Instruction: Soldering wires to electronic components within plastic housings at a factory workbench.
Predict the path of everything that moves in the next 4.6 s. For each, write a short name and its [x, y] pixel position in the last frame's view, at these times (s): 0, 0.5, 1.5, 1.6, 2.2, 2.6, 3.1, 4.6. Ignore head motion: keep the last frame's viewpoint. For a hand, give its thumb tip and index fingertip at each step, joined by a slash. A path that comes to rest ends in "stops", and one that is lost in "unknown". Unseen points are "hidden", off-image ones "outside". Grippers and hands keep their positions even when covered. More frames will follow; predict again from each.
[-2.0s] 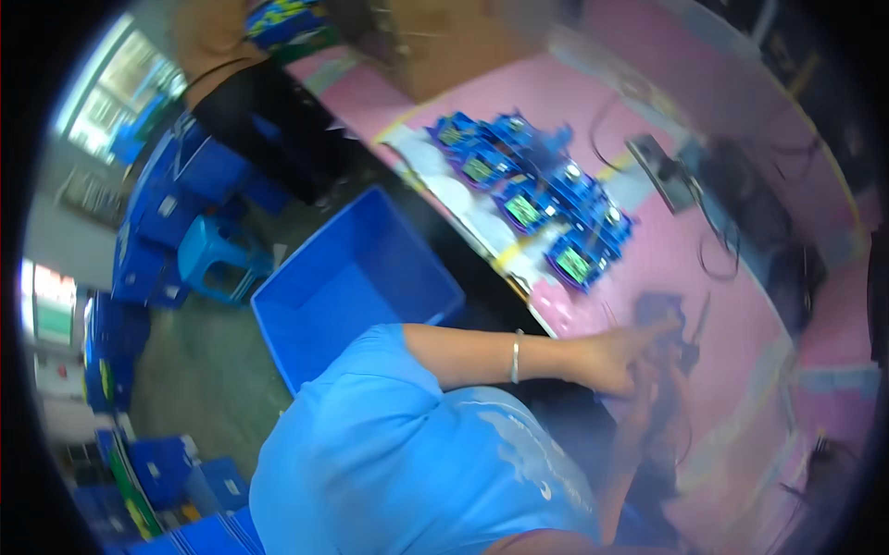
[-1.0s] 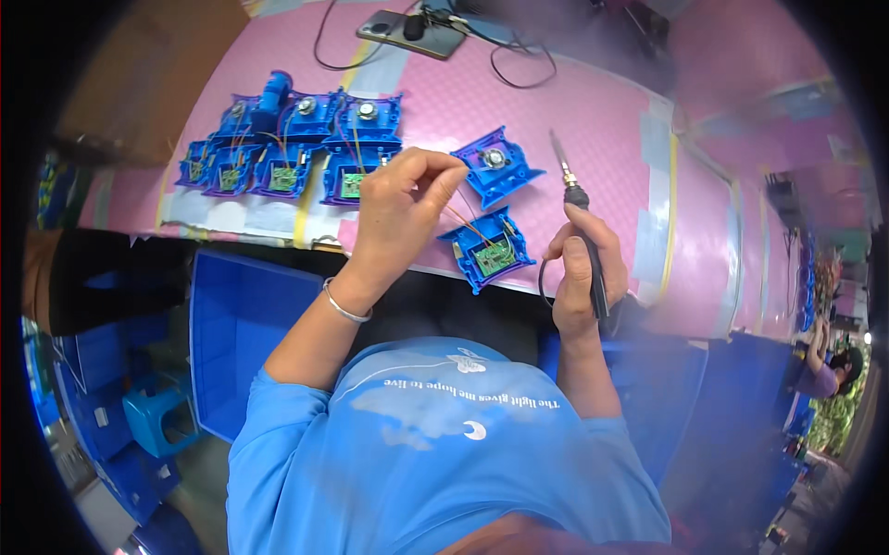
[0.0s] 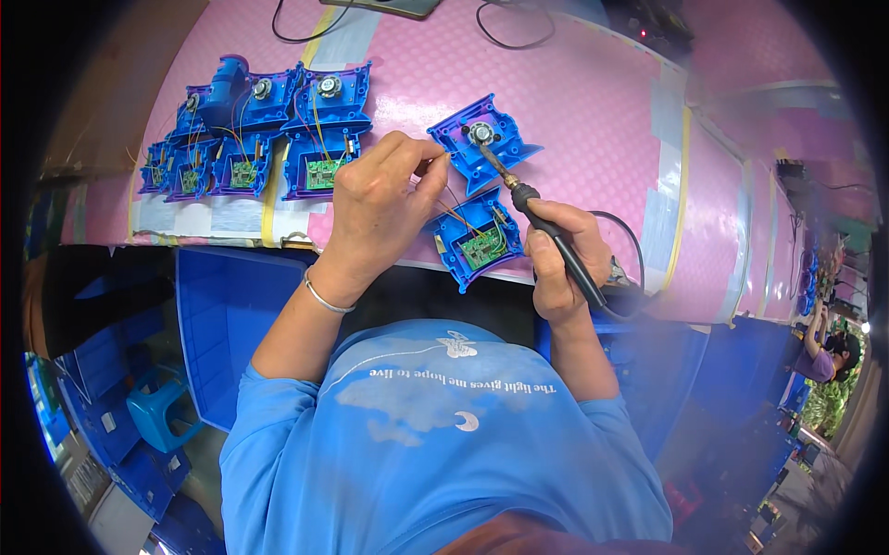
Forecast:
black soldering iron: [529, 203] [527, 200] [511, 191] stops
left hand: [442, 163]/[437, 158] [443, 158]/[441, 152] [433, 157]/[428, 151] [432, 156]/[428, 150] [438, 154]/[429, 153] [389, 142]/[379, 126] [414, 190]/[429, 177] [437, 169]/[442, 161]
right hand: [531, 234]/[534, 206] [528, 231]/[533, 201] [519, 220]/[516, 185] [520, 220]/[516, 185] [514, 218]/[517, 189] [516, 216]/[517, 187] [525, 218]/[526, 186] [523, 218]/[519, 185]

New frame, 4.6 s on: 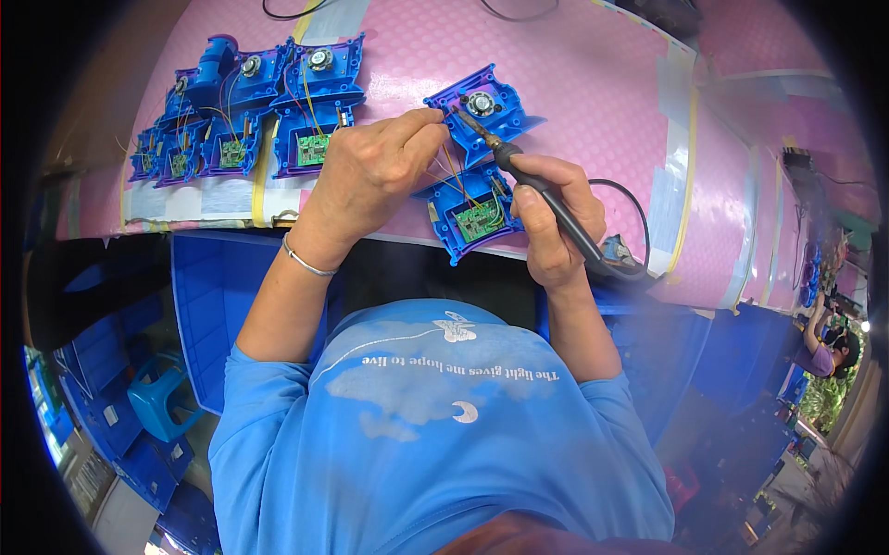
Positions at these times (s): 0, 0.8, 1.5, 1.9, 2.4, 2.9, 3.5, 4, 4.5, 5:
black soldering iron: [513, 161] [518, 162] [533, 169] [531, 170] [533, 163] [533, 164] [547, 170] [551, 169] [578, 179] [617, 209]
blue housing half with circuit board: [475, 214] [475, 214] [475, 214] [475, 214] [475, 214] [475, 214] [475, 214] [475, 214] [472, 211] [479, 183]
left hand: [434, 141]/[439, 133] [427, 145]/[434, 132] [415, 177]/[426, 166] [441, 160]/[462, 145] [451, 152]/[471, 135] [447, 152]/[469, 137] [447, 151]/[468, 134] [450, 149]/[468, 134] [416, 196]/[446, 175] [425, 148]/[447, 136]
right hand: [524, 192]/[520, 158] [532, 195]/[527, 161] [545, 204]/[542, 169] [544, 204]/[541, 167] [546, 196]/[544, 163] [545, 199]/[541, 166] [557, 207]/[559, 174] [563, 210]/[564, 169] [591, 217]/[593, 179] [622, 243]/[629, 206]

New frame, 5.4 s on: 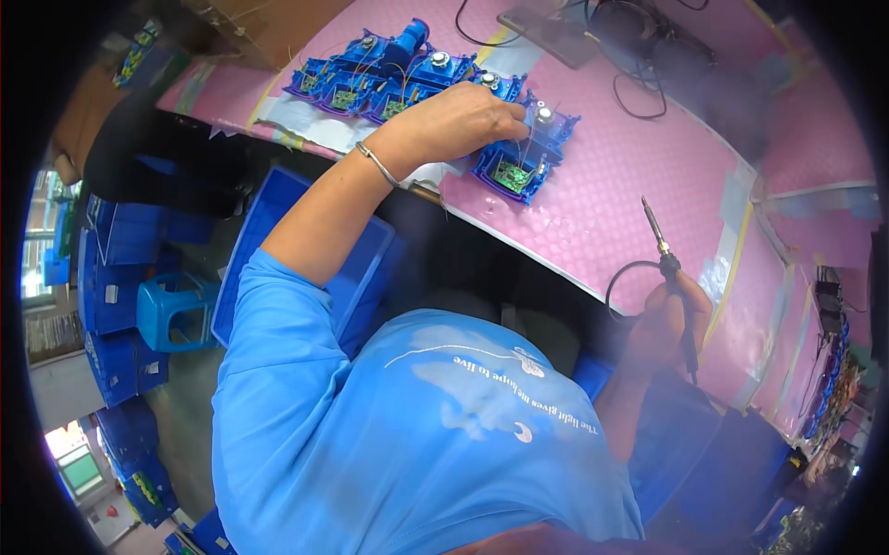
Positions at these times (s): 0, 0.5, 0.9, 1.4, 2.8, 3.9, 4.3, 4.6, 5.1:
black soldering iron: [671, 268] [657, 263] [524, 233] [513, 119] [552, 168] [539, 163] [542, 161] [530, 164] [491, 160]
blue housing half with circuit board: [513, 171] [457, 132] stops
blue housing half with speaker: [546, 123] [485, 86] stops
blue housing half with circuit board: hidden hidden hidden hidden [677, 316] [575, 215] [584, 208] stops
blue housing half with speaker: hidden hidden hidden hidden [701, 310] [596, 195] [662, 174] [634, 180] [590, 146]
thin solder wire: hidden hidden [485, 268] [498, 244] [505, 260] [510, 265] [509, 267] [510, 269] [501, 261]
left hand: [490, 131]/[508, 130] [433, 94]/[452, 94] [506, 202]/[515, 185] [530, 147]/[536, 145] [559, 209]/[556, 205] [554, 221]/[536, 200] [555, 219]/[535, 201] [553, 217]/[531, 201] [532, 196]/[508, 186]
right hand: [673, 300]/[679, 271] [656, 292]/[665, 266] [540, 227]/[569, 189] [634, 393]/[638, 380] [700, 321]/[712, 284] [583, 219]/[612, 183] [686, 176]/[670, 172] [647, 152]/[641, 165] [669, 223]/[694, 211]

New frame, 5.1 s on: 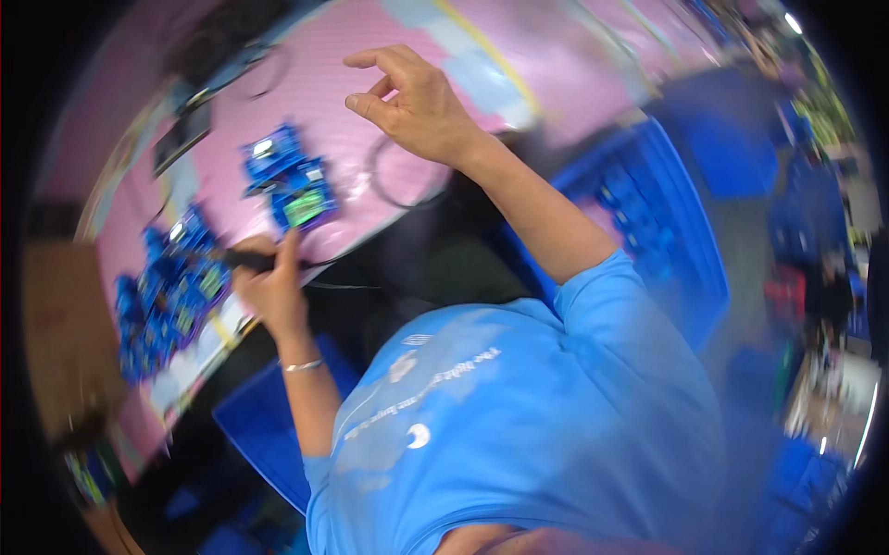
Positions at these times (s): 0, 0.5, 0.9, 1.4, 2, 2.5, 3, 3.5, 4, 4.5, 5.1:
black soldering iron: [243, 259] [226, 267] [230, 266] [239, 277] [296, 251] [321, 242] [329, 236] [316, 244] [363, 192] [309, 195] [310, 217]
blue housing half with circuit board: hidden [627, 287] [616, 275] [563, 172] [365, 174] [363, 174] [368, 166] [348, 163] stops
blue housing half with speaker: hidden [637, 286] [626, 271] [580, 158] [370, 153] [362, 149] [344, 93] [318, 115] stops
closed blue housing with purple rim: hidden hidden hidden hidden hidden hidden hidden hidden hidden [643, 301] [675, 254]
thin solder wire: [338, 287] [336, 289] [334, 289] [344, 287] [374, 290] hidden hidden hidden hidden [384, 263] [387, 276]
left hand: [293, 230]/[272, 252] [273, 236]/[256, 264] [277, 235]/[257, 267] [290, 240]/[268, 264] [359, 231]/[335, 249] [365, 218]/[346, 236] [363, 209]/[348, 228] [353, 213]/[340, 233] [411, 187]/[394, 205] [372, 179]/[351, 209] [370, 200]/[355, 218]
right hand: [368, 101]/[371, 66] [655, 306]/[649, 283] [630, 279]/[615, 251] [585, 181]/[569, 138] [354, 163]/[351, 139] [371, 180]/[339, 107] [379, 97]/[367, 82] [338, 79]/[355, 76] [653, 226]/[653, 216] [640, 319]/[660, 300] [689, 256]/[694, 235]

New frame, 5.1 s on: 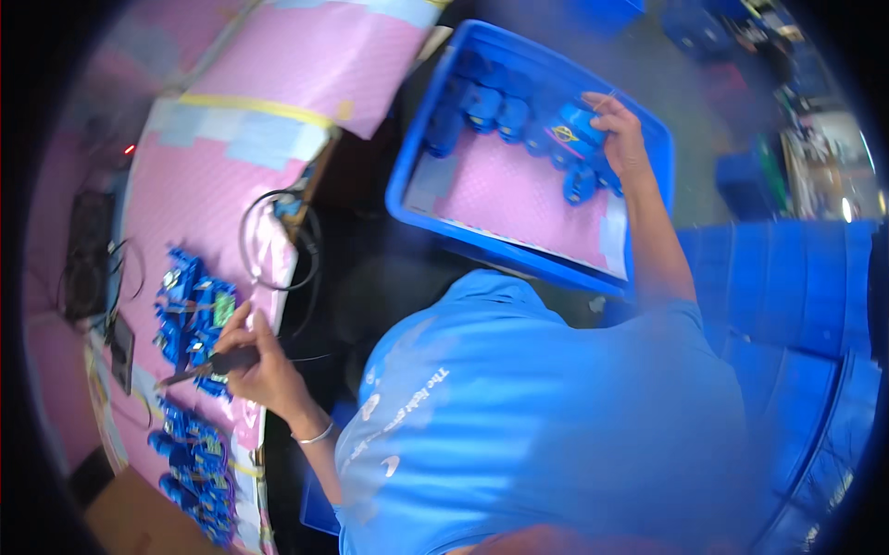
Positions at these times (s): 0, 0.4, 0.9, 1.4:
black soldering iron: [226, 362] [246, 357] [240, 329] [242, 339]
closed blue housing with purple rim: [578, 130] [202, 133] [235, 227] [254, 220]
left hand: [256, 313]/[257, 335] [264, 322]/[261, 333] [265, 300]/[258, 306] [259, 291]/[255, 315]
right hand: [592, 124]/[584, 99] [203, 158]/[204, 120] [239, 213]/[192, 221] [287, 205]/[284, 194]

